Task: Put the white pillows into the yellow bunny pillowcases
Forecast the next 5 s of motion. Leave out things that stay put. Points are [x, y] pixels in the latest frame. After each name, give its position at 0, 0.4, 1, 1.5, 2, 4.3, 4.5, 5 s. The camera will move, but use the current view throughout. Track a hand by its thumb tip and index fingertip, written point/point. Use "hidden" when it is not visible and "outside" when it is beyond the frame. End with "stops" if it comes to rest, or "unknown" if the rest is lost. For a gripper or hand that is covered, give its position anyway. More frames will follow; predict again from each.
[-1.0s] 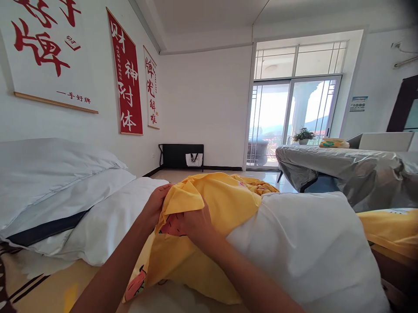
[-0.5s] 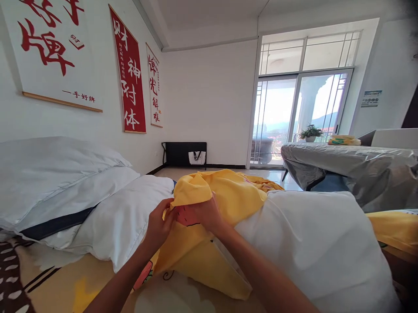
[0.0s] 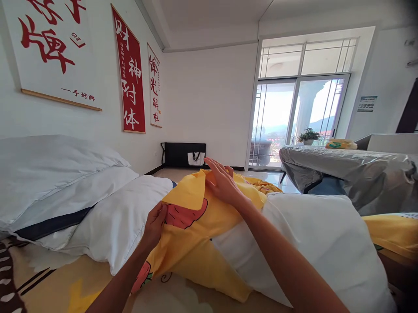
yellow bunny pillowcase: [202, 226] [203, 226] [207, 224] [209, 226] [206, 229] [207, 226] [208, 227] [209, 215]
white pillow: [304, 248] [305, 247] [309, 246] [314, 250] [310, 251] [309, 249] [309, 248] [297, 246]
left hand: [168, 206]/[171, 209] [168, 193]/[173, 193] [179, 181]/[179, 189] [179, 180]/[178, 188] [180, 191]/[177, 195] [172, 205]/[174, 204] [176, 203]/[176, 202] [191, 202]/[186, 202]
right hand: [206, 181]/[201, 166] [200, 184]/[196, 189] [203, 170]/[217, 180] [197, 192]/[190, 198] [190, 196]/[188, 194] [194, 180]/[203, 188] [204, 179]/[206, 183] [192, 207]/[190, 201]

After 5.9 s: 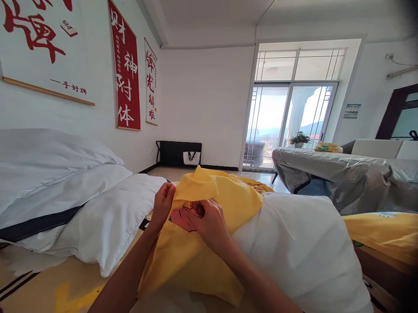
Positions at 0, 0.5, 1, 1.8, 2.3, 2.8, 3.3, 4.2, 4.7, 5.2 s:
yellow bunny pillowcase: [202, 226] [201, 230] [200, 228] [200, 231] [202, 230] [200, 233] [202, 220] [203, 214] [194, 216] [197, 210]
white pillow: [289, 248] [292, 246] [294, 245] [294, 247] [295, 245] [294, 262] [286, 259] [286, 257] [267, 252] [275, 254]
left hand: [177, 187]/[175, 191] [193, 202]/[190, 202] [170, 184]/[170, 189] [160, 187]/[160, 192] [178, 202]/[172, 205] [173, 215]/[165, 217] [154, 190]/[150, 183] [145, 196]/[145, 191] [156, 185]/[153, 185] [142, 182]/[133, 179]
right hand: [187, 210]/[194, 214] [197, 206]/[194, 208] [203, 210]/[212, 216] [204, 207]/[203, 211] [190, 217]/[191, 217] [224, 199]/[226, 202] [247, 171]/[245, 178] [249, 162]/[250, 169] [255, 180]/[250, 186] [265, 174]/[268, 182]

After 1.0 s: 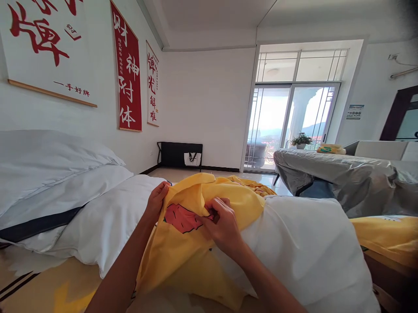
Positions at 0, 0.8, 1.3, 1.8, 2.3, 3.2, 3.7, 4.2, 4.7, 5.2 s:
yellow bunny pillowcase: [199, 230] [199, 234] [201, 233] [200, 235] [201, 223] [202, 216] [193, 218] [196, 212] [185, 222] [189, 216]
white pillow: [295, 250] [295, 251] [296, 249] [294, 266] [287, 263] [287, 261] [267, 255] [275, 258] [269, 261] [275, 260]
left hand: [170, 186]/[169, 190] [159, 189]/[159, 194] [177, 204]/[171, 207] [172, 217]/[164, 219] [153, 192]/[149, 185] [144, 197]/[144, 192] [156, 187]/[153, 187] [141, 183]/[133, 180] [137, 192]/[131, 183] [135, 191]/[134, 184]
right hand: [203, 212]/[212, 219] [203, 209]/[202, 213] [189, 219]/[190, 219] [224, 201]/[226, 204] [247, 173]/[245, 180] [249, 163]/[250, 170] [255, 182]/[250, 188] [265, 176]/[269, 184] [265, 193]/[268, 196] [280, 176]/[275, 179]

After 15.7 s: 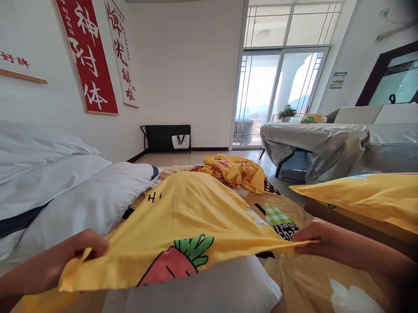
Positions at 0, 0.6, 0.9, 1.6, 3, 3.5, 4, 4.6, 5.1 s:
yellow bunny pillowcase: [189, 228] [188, 183] [187, 194] [188, 192] [189, 186] stops
white pillow: [202, 287] [202, 287] [202, 287] [202, 287] [184, 173] [181, 191] [182, 196] [187, 218] [193, 225]
right hand: [293, 244]/[295, 250] [230, 165]/[227, 169] [216, 189]/[216, 192] [192, 188]/[191, 183] [233, 179]/[223, 172] [210, 196]/[215, 204] [202, 197]/[199, 206] [195, 216]/[204, 221] [203, 208]/[204, 216]

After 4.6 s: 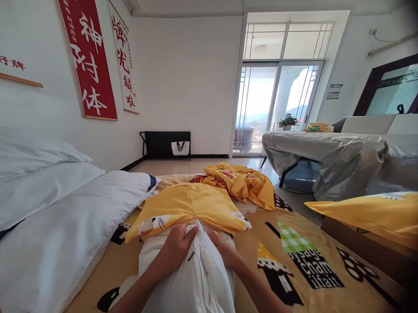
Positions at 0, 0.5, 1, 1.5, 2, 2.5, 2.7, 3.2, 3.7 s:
white pillow: [193, 270] [196, 273] [198, 268] [199, 276] [189, 259] [193, 244] [196, 248] [196, 261] [195, 256]
left hand: [197, 223]/[192, 236] [202, 221]/[195, 231] [208, 214]/[207, 223] [184, 222]/[188, 220] unknown
right hand: [200, 245]/[210, 252] [210, 236]/[211, 246] [215, 271]/[217, 225] [225, 305]/[201, 274] [202, 244]/[190, 240] [197, 216]/[195, 214] [207, 226]/[202, 225] [202, 239]/[200, 235] [203, 235]/[198, 229]

